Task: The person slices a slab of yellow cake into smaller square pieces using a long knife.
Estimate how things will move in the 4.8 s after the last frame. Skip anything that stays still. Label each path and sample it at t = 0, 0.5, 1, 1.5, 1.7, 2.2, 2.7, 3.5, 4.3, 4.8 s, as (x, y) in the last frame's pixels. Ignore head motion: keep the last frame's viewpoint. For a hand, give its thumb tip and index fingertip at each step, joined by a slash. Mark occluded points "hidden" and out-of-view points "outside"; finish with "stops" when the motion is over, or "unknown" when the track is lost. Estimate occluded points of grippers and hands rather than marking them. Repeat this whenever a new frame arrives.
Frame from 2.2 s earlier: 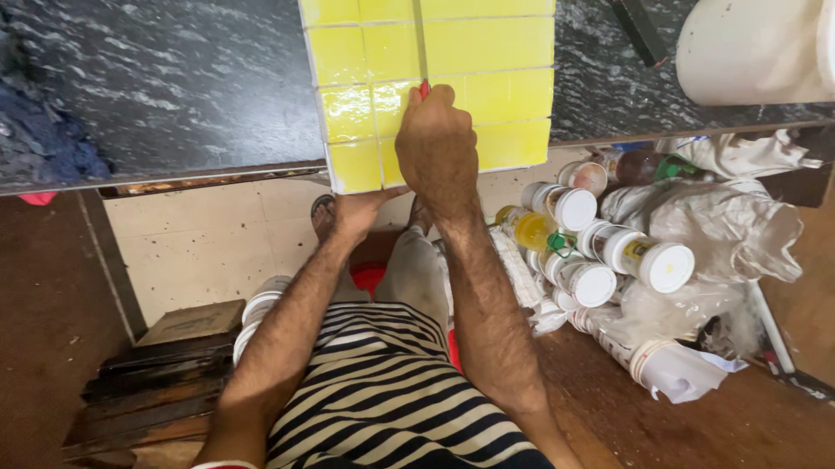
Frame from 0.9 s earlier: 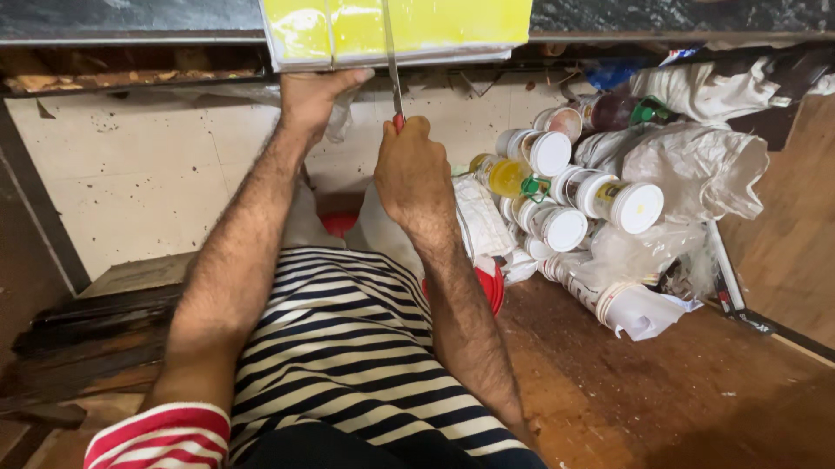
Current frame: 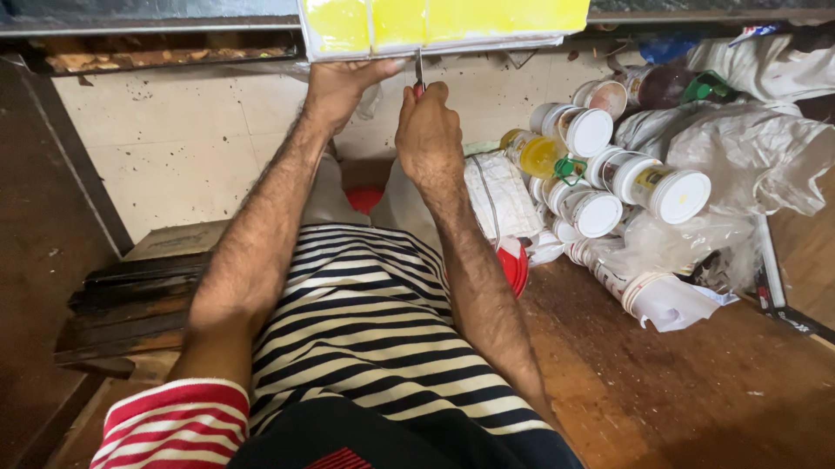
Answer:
long knife with red handle: (419, 65) (420, 75) (423, 135) (514, 211) (610, 46) outside outside outside outside outside
left hand: (393, 66)/(390, 40) (392, 72)/(389, 47) (392, 72)/(391, 49) (386, 73)/(376, 36) (393, 79)/(384, 39) (405, 64)/(399, 27) (405, 57)/(395, 21) (407, 57)/(396, 24) stops
right hand: (406, 90)/(424, 102) (409, 114)/(428, 124) (431, 255)/(444, 262) (495, 350)/(509, 354) (516, 241)/(520, 243) outside outside stops

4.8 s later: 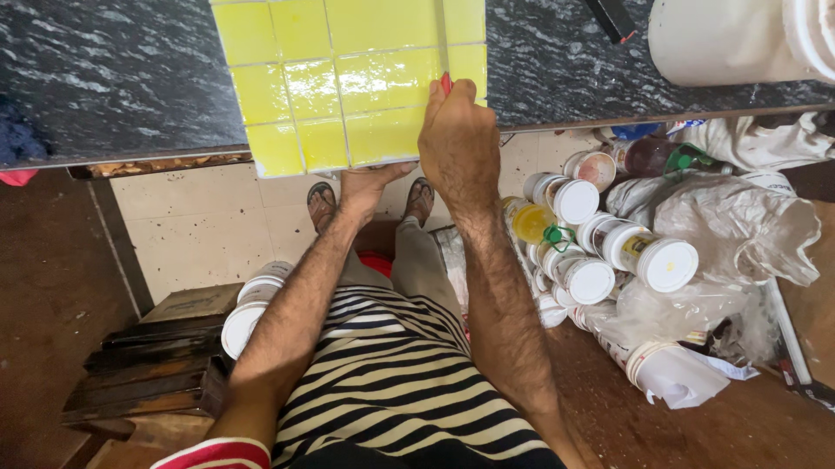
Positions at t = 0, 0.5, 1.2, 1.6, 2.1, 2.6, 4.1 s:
long knife with red handle: (441, 35) (443, 59) (444, 143) (448, 176) (443, 177) (440, 167) (477, 310)
left hand: (408, 167)/(402, 144) (408, 169)/(396, 141) (405, 164)/(395, 144) (406, 162)/(396, 143) (409, 166)/(400, 148) (408, 167)/(400, 150) (401, 168)/(382, 135)
right hand: (431, 87)/(444, 106) (429, 109)/(444, 122) (436, 210)/(457, 220) (445, 245)/(463, 252) (434, 211)/(454, 217) (428, 182)/(447, 190) (469, 445)/(485, 431)

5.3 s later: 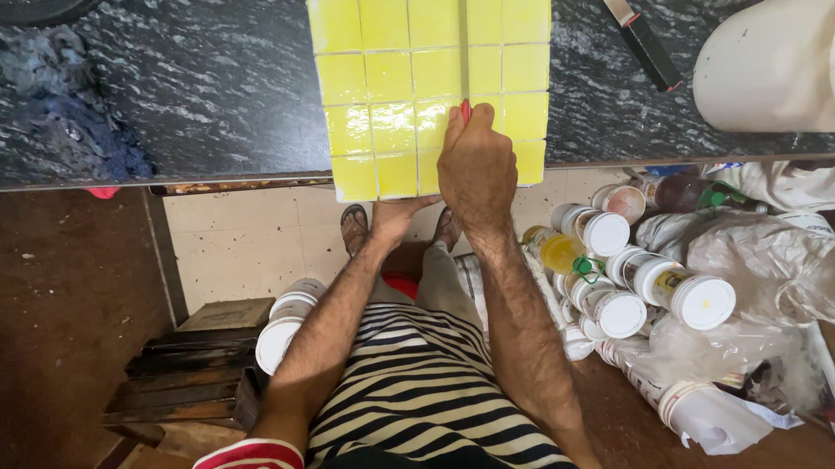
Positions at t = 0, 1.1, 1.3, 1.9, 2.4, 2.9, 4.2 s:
long knife with red handle: (463, 46) (466, 55) (464, 57) (465, 68) (469, 93) (468, 143) (461, 216)
right hand: (453, 109)/(467, 124) (454, 106)/(470, 121) (453, 107)/(469, 122) (451, 113)/(471, 128) (454, 135)/(472, 149) (458, 185)/(476, 197) (451, 260)/(468, 268)

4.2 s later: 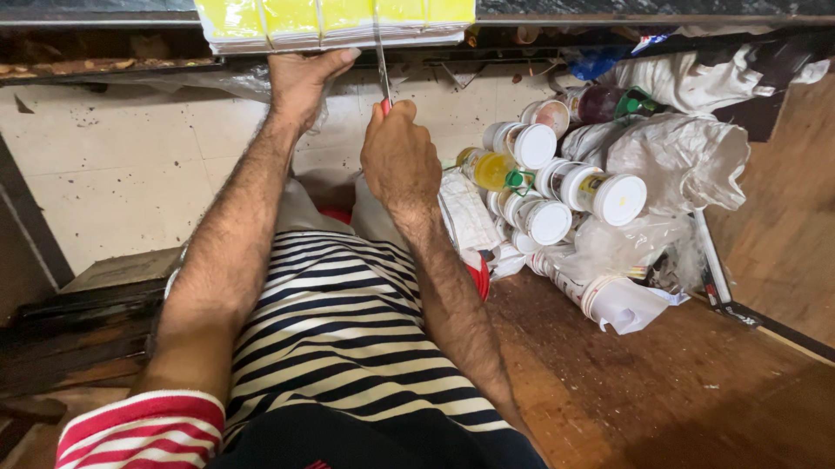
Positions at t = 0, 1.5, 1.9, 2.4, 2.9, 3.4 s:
long knife with red handle: (380, 50) (377, 59) (382, 83) (388, 128) (409, 199) (593, 149)
left hand: (349, 54)/(340, 33) (354, 56)/(346, 38) (357, 56)/(345, 38) (358, 55)/(343, 35) (353, 52)/(334, 24) (316, 91)/(305, 10)
right hand: (373, 109)/(395, 125) (366, 87)/(388, 98) (379, 143)/(398, 154) (395, 225)/(411, 231) (444, 347)/(455, 347) (530, 308)/(540, 319)

